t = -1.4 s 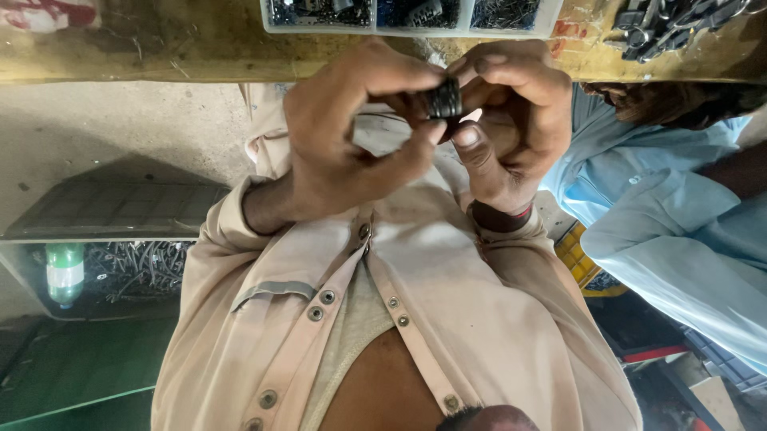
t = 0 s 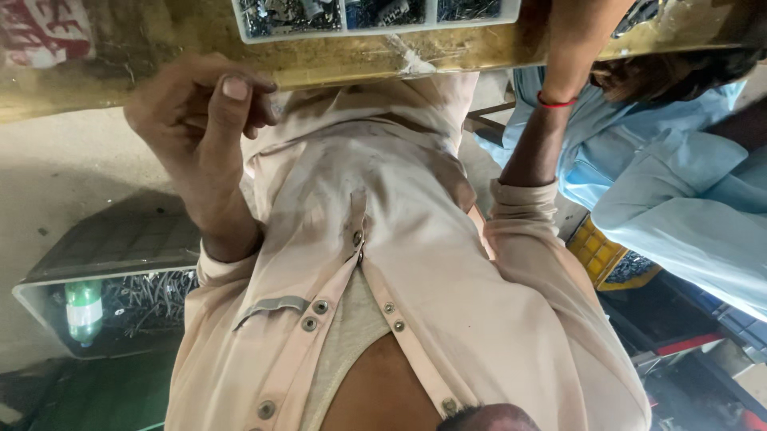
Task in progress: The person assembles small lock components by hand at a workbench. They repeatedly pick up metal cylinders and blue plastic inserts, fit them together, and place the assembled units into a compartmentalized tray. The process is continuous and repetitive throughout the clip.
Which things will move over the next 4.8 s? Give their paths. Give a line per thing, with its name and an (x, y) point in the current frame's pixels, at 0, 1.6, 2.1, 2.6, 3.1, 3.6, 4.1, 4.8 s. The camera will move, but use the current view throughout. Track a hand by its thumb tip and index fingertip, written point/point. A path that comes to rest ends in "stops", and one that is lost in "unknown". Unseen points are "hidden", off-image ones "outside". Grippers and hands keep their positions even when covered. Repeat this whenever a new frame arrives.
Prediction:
left hand: (214, 65)/(243, 71) (577, 112)/(588, 101) (577, 120)/(578, 111) unknown

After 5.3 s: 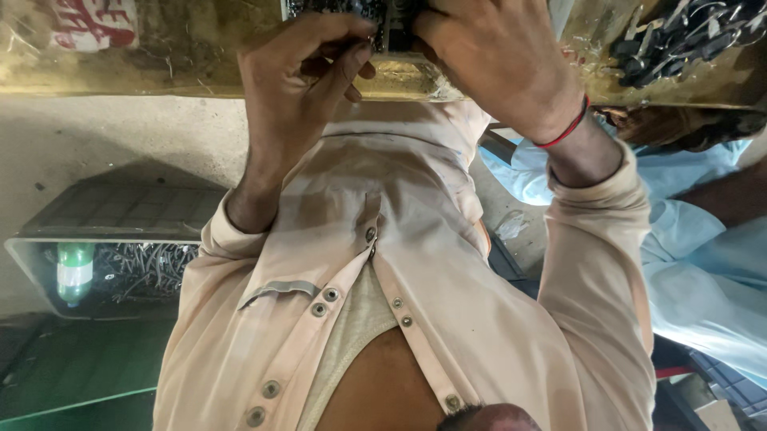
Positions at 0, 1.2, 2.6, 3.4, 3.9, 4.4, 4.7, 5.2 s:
small metal lock plate: (368, 40) (482, 195) (481, 177) (478, 186) (486, 182) (496, 188) (499, 196) (487, 211)
left hand: (366, 46)/(368, 30) (473, 185)/(479, 175) (476, 175)/(482, 172) (478, 183)/(486, 181) (485, 179)/(488, 177) (492, 188)/(497, 187) (492, 196)/(497, 191) (482, 207)/(487, 206)
right hand: (442, 42)/(435, 38) (489, 188)/(479, 179) (510, 164)/(505, 165) (520, 161)/(525, 155) unknown

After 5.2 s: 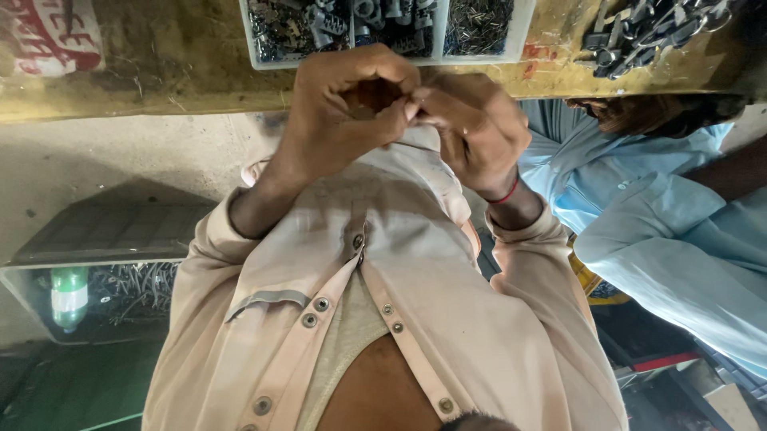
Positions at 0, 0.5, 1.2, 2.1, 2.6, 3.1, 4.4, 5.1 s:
small metal lock plate: (413, 101) (413, 81) (420, 108) hidden hidden hidden hidden hidden
grey metal lock cylinder: hidden hidden (431, 109) (442, 124) (436, 123) (438, 119) (433, 106) (431, 127)
blue lock cap: hidden hidden hidden hidden hidden hidden (497, 49) (443, 132)
left hand: (408, 99)/(413, 93) (400, 80)/(404, 75) (413, 105)/(400, 107) (421, 123)/(421, 125) (418, 122)/(409, 122) (422, 118)/(414, 118) (422, 127)/(432, 122) (423, 152)/(418, 147)
right hand: (423, 106)/(432, 97) outside (440, 97)/(432, 87) (455, 110)/(442, 99) (454, 109)/(434, 102) (456, 109)/(445, 101) (510, 43)/(506, 14) (451, 125)/(462, 115)

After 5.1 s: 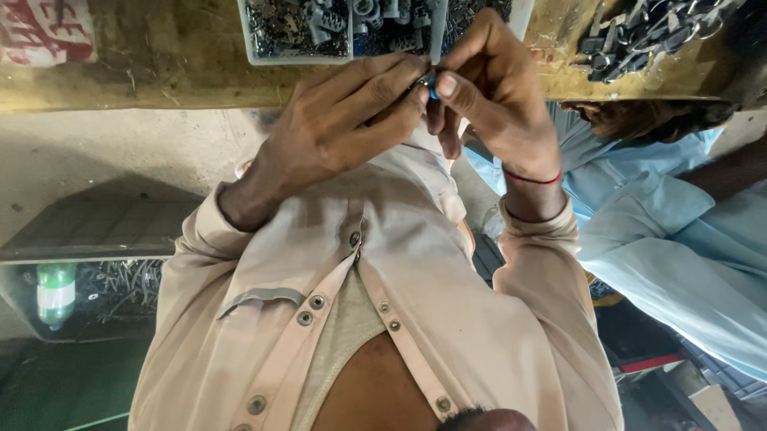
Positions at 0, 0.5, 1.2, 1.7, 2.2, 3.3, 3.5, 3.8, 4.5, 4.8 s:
grey metal lock cylinder: (422, 83) (408, 113) (405, 130) (419, 130) (418, 124) hidden hidden hidden hidden hidden
blue lock cap: (434, 89) (423, 113) (421, 135) (435, 135) (433, 127) hidden hidden hidden hidden hidden
left hand: (414, 111)/(408, 104) (420, 117)/(426, 82) (410, 142)/(425, 116) (424, 145)/(436, 121) (420, 133)/(427, 113) (351, 86)/(344, 83) (277, 83)/(287, 67) (272, 93)/(284, 69) (282, 82)/(284, 70) (284, 75)/(285, 75)
right hand: (442, 80)/(454, 72) (463, 54)/(482, 37) unknown

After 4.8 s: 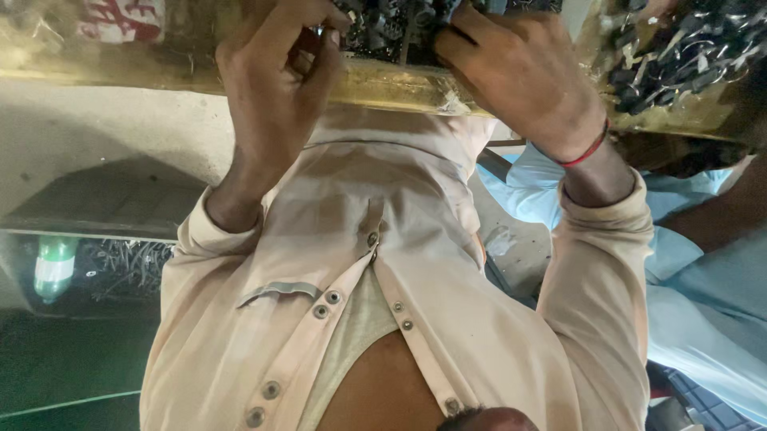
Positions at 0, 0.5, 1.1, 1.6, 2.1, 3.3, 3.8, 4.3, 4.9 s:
small metal lock plate: (319, 29) (449, 71) (438, 95) (429, 130) (429, 105) (451, 105) (450, 135) (447, 126) (461, 141)
grey metal lock cylinder: hidden hidden hidden hidden hidden hidden hidden (476, 43) (472, 122)
left hand: (335, 30)/(339, 26) (417, 74)/(422, 51) (431, 87)/(433, 68) (418, 133)/(426, 121) (424, 107)/(430, 98) (435, 119)/(440, 111) (440, 132)/(442, 128) (435, 129)/(439, 123) (451, 137)/(450, 136)
right hand: (446, 59)/(457, 53) (472, 70)/(464, 78) (445, 98)/(454, 86) (434, 122)/(454, 71) (529, 41)/(544, 20) (449, 121)/(466, 108) (475, 72)/(491, 45) (479, 87)/(471, 75) (472, 130)/(483, 106)

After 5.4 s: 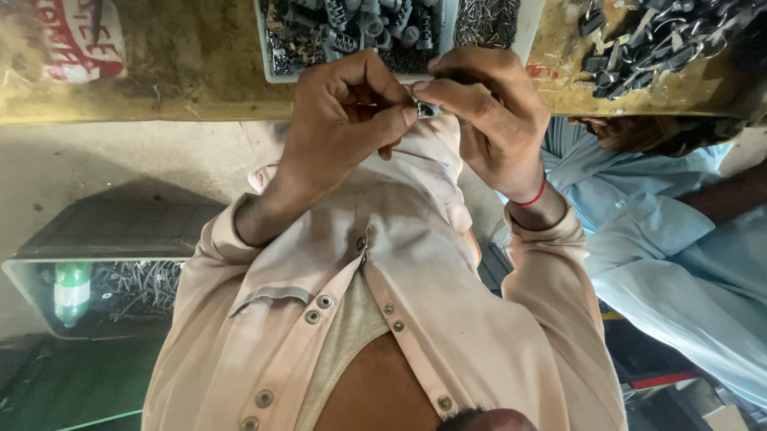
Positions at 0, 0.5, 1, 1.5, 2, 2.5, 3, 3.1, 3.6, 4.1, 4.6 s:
grey metal lock cylinder: (427, 108) (434, 19) (468, 35) (453, 47) (462, 44) (467, 56) (439, 68) (433, 71) (459, 73) hidden hidden
blue lock cap: hidden hidden hidden hidden (483, 42) (484, 50) (466, 81) (449, 72) (476, 71) (474, 70) (473, 103)
black-headed keys on a ring: hidden hidden hidden hidden hidden hidden hidden hidden (625, 22) (522, 51) (501, 57)
left hand: (411, 112)/(396, 114) (423, 74)/(418, 35) (444, 43)/(459, 14) (434, 64)/(445, 56) (453, 83)/(455, 63) (455, 84)/(456, 76) (454, 76)/(459, 39) (443, 80)/(439, 45) (464, 86)/(472, 47) (454, 86)/(462, 64) (447, 113)/(449, 95)
right hand: (449, 89)/(432, 87) (437, 61)/(442, 16) outside outside (497, 69)/(491, 33) (491, 50)/(502, 34) (464, 60)/(478, 27) (491, 88)/(506, 26) (621, 9)/outside (498, 71)/(555, 57) (454, 130)/(492, 25)

